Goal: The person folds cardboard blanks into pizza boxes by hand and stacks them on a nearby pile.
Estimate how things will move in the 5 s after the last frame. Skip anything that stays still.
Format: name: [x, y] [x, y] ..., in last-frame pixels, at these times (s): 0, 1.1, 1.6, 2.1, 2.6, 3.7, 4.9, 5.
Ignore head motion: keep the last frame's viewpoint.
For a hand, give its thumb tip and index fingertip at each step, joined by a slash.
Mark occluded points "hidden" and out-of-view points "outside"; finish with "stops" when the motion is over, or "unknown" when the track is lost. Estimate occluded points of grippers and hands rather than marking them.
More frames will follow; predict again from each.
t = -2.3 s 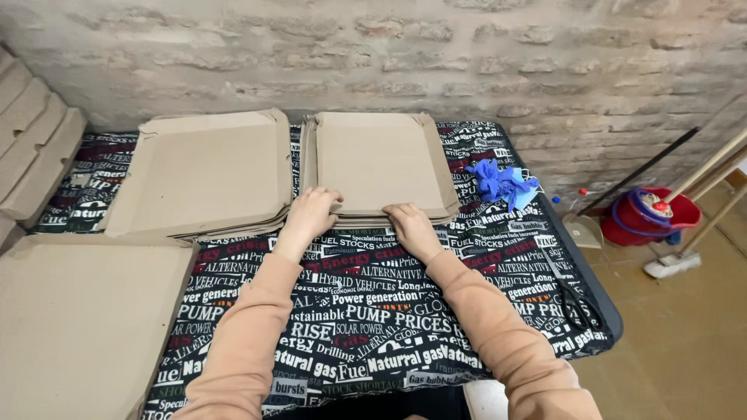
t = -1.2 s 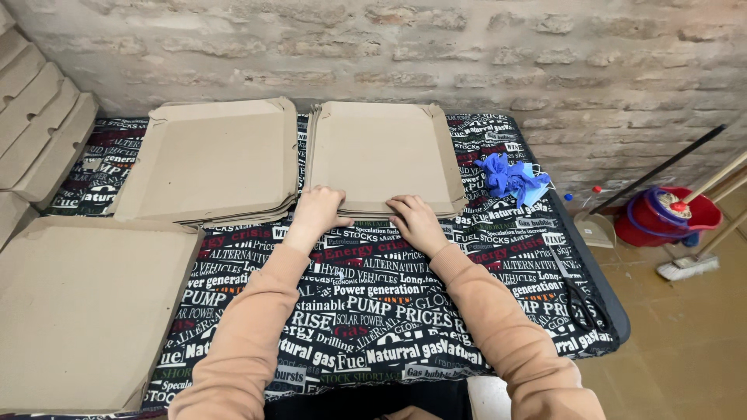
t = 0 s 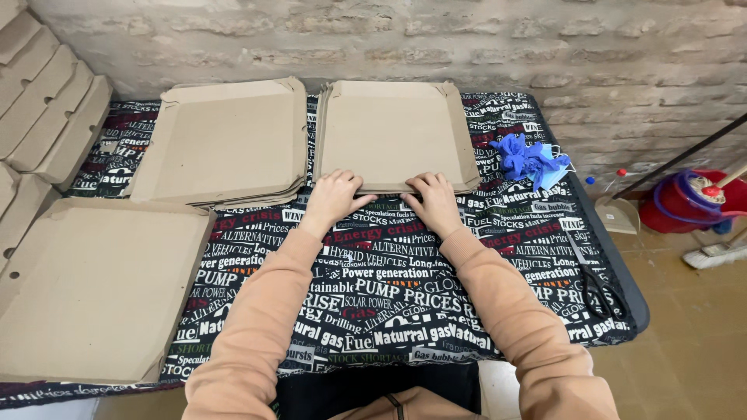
cardboard box tray with finger holes: [93, 289] [93, 289] [93, 289] [93, 289] [93, 289] [97, 237] [232, 152] [286, 193]
left hand: [372, 198]/[358, 187] [365, 181]/[345, 169] [361, 187]/[359, 187] [374, 204]/[360, 180] [363, 204]/[352, 175] [205, 243]/[211, 245] [309, 146]/[277, 105] [285, 160]/[271, 133]
right hand: [404, 196]/[405, 183] [420, 182]/[414, 183] [419, 192]/[416, 183] [403, 207]/[408, 182] [406, 204]/[407, 178] [388, 210]/[389, 185] [386, 145]/[378, 118] [389, 136]/[379, 119]

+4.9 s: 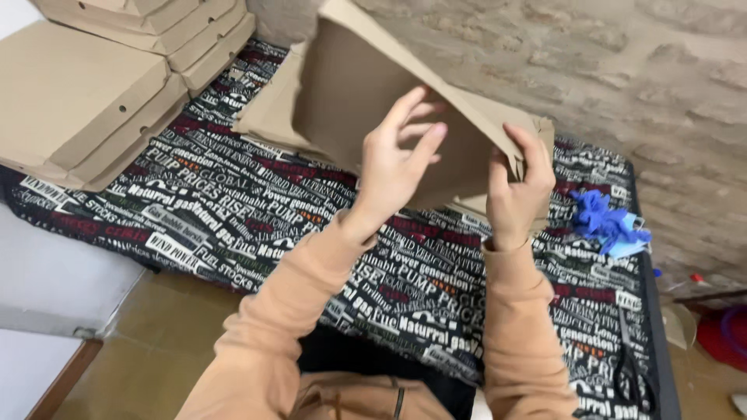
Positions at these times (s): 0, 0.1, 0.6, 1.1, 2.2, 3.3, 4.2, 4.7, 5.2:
cardboard box tray with finger holes: [391, 117] [419, 165] [383, 165] [343, 154] [240, 233] [237, 211] [229, 218] stops
plain cardboard box blank: [519, 128] [519, 128] [519, 128] [519, 128] [519, 128] [519, 128] [519, 128] [551, 150] [544, 146]
left hand: [437, 136]/[422, 94] [411, 141]/[412, 115] [377, 128]/[408, 116] [253, 134]/[254, 122] [184, 291]/[116, 278] [323, 245]/[334, 235] [434, 200]/[442, 189] [444, 200]/[444, 197] [435, 187]/[446, 184]
right hand: [493, 161]/[497, 135] [499, 154]/[497, 136] [468, 168]/[495, 134] [520, 156]/[509, 127] [426, 201]/[429, 191] [439, 211]/[438, 192] [450, 218]/[450, 196] [453, 216]/[453, 198] [493, 198]/[508, 158]

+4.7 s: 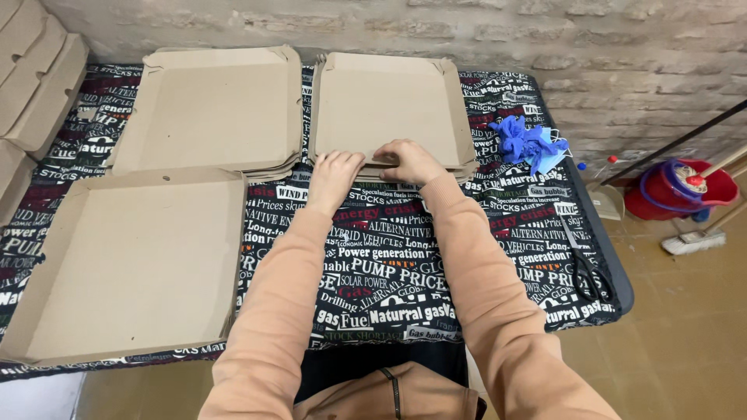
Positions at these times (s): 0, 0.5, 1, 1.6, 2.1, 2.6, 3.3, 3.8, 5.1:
plain cardboard box blank: [391, 111] [385, 107] [421, 90] [296, 203] [290, 219] [301, 204] [308, 148] [267, 206] [276, 182]
left hand: [363, 164]/[363, 160] [350, 154]/[360, 147] [421, 179]/[428, 173] [351, 106]/[346, 66] [361, 102]/[400, 92] [390, 108]/[422, 103] [230, 87]/[232, 75] [345, 90]/[363, 82] [414, 131]/[416, 115]
right hand: [378, 176]/[373, 158] [409, 146]/[409, 101] [458, 83]/[503, 54] [408, 127]/[432, 83] [432, 117]/[448, 80] [432, 120]/[452, 79] [500, 89]/[482, 83] [423, 156]/[453, 92] [432, 133]/[405, 85]

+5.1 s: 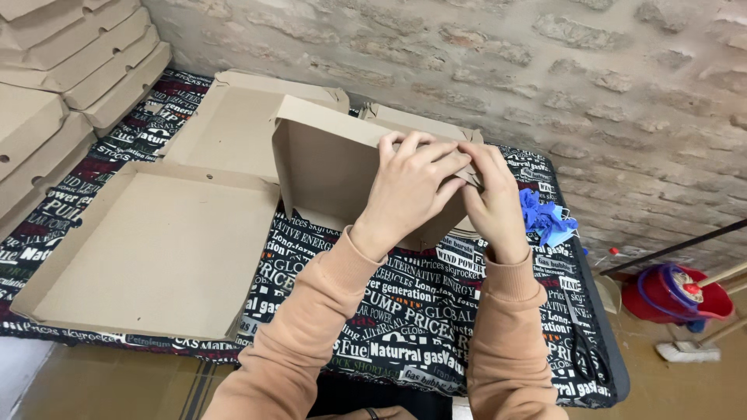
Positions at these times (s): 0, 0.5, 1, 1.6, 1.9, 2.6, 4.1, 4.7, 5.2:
plain cardboard box blank: [373, 181] [374, 180] [387, 179] [364, 139] [357, 160] [356, 163] [361, 163] stops
left hand: [460, 176]/[465, 163] [462, 173]/[465, 160] [423, 150]/[437, 126] [311, 87]/[283, 44] [324, 102]/[362, 74] [429, 151]/[447, 145] [460, 176]/[459, 157] [445, 162]/[453, 153] [441, 158]/[451, 153]
right hand: [474, 181]/[460, 136] [476, 179]/[464, 148] [490, 155]/[480, 140] [473, 170]/[469, 161] [449, 196]/[457, 147] [464, 179]/[467, 124] [499, 166]/[488, 148] [489, 159]/[474, 149] [462, 177]/[469, 171]

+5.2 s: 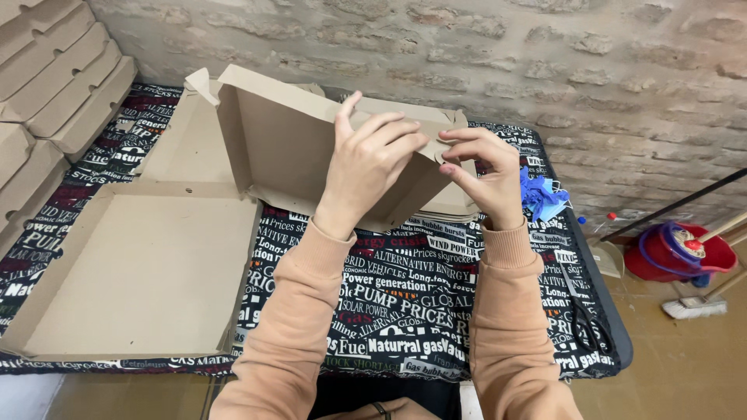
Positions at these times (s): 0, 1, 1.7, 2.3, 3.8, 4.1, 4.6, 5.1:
plain cardboard box blank: [333, 154] [322, 151] [329, 147] [332, 150] [355, 149] stops
left hand: [414, 145]/[423, 139] [425, 142]/[432, 151] [435, 158]/[434, 159] [397, 142]/[415, 133] [257, 86]/[262, 74] [249, 88]/[257, 61] [264, 88]/[263, 85] [254, 86]/[252, 95]
right hand: [436, 162]/[443, 155] [434, 165]/[446, 151] [430, 156]/[454, 144] [438, 166]/[446, 134] [459, 149]/[459, 127] [453, 155]/[458, 128] stops

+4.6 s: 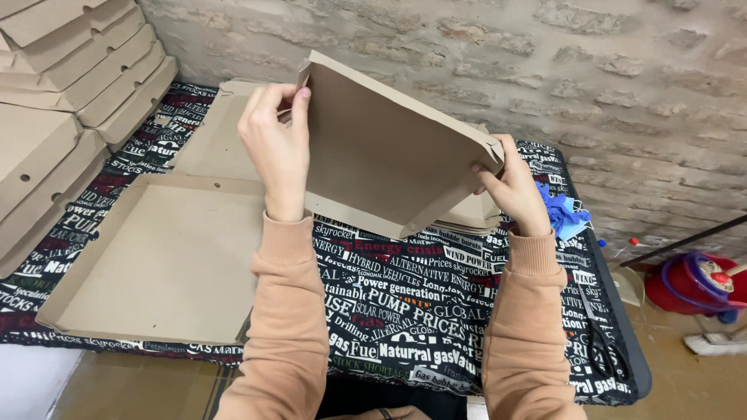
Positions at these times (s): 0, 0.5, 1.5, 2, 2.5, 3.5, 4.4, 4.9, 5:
cardboard box tray with finger holes: [166, 259] [166, 259] [166, 259] [166, 259] [166, 259] [166, 259] [189, 255] [280, 280] [300, 286]
plain cardboard box blank: [389, 149] [385, 151] [418, 186] [425, 164] [431, 169] [389, 174] [423, 112] [393, 105] [389, 109]
left hand: [301, 91]/[301, 88] [292, 88]/[290, 97] [343, 128]/[345, 129] [343, 116]/[344, 117] [343, 121]/[344, 120] [584, 303]/[604, 247] [277, 318]/[279, 318] [380, 331]/[380, 334] [392, 348]/[390, 354]
right hand: [477, 169]/[479, 141] [476, 167]/[481, 143] [529, 143]/[520, 129] [544, 140]/[534, 124] [547, 141]/[538, 124] [489, 152]/[495, 128] [495, 141]/[493, 144] [477, 142]/[476, 129] [481, 142]/[483, 127]

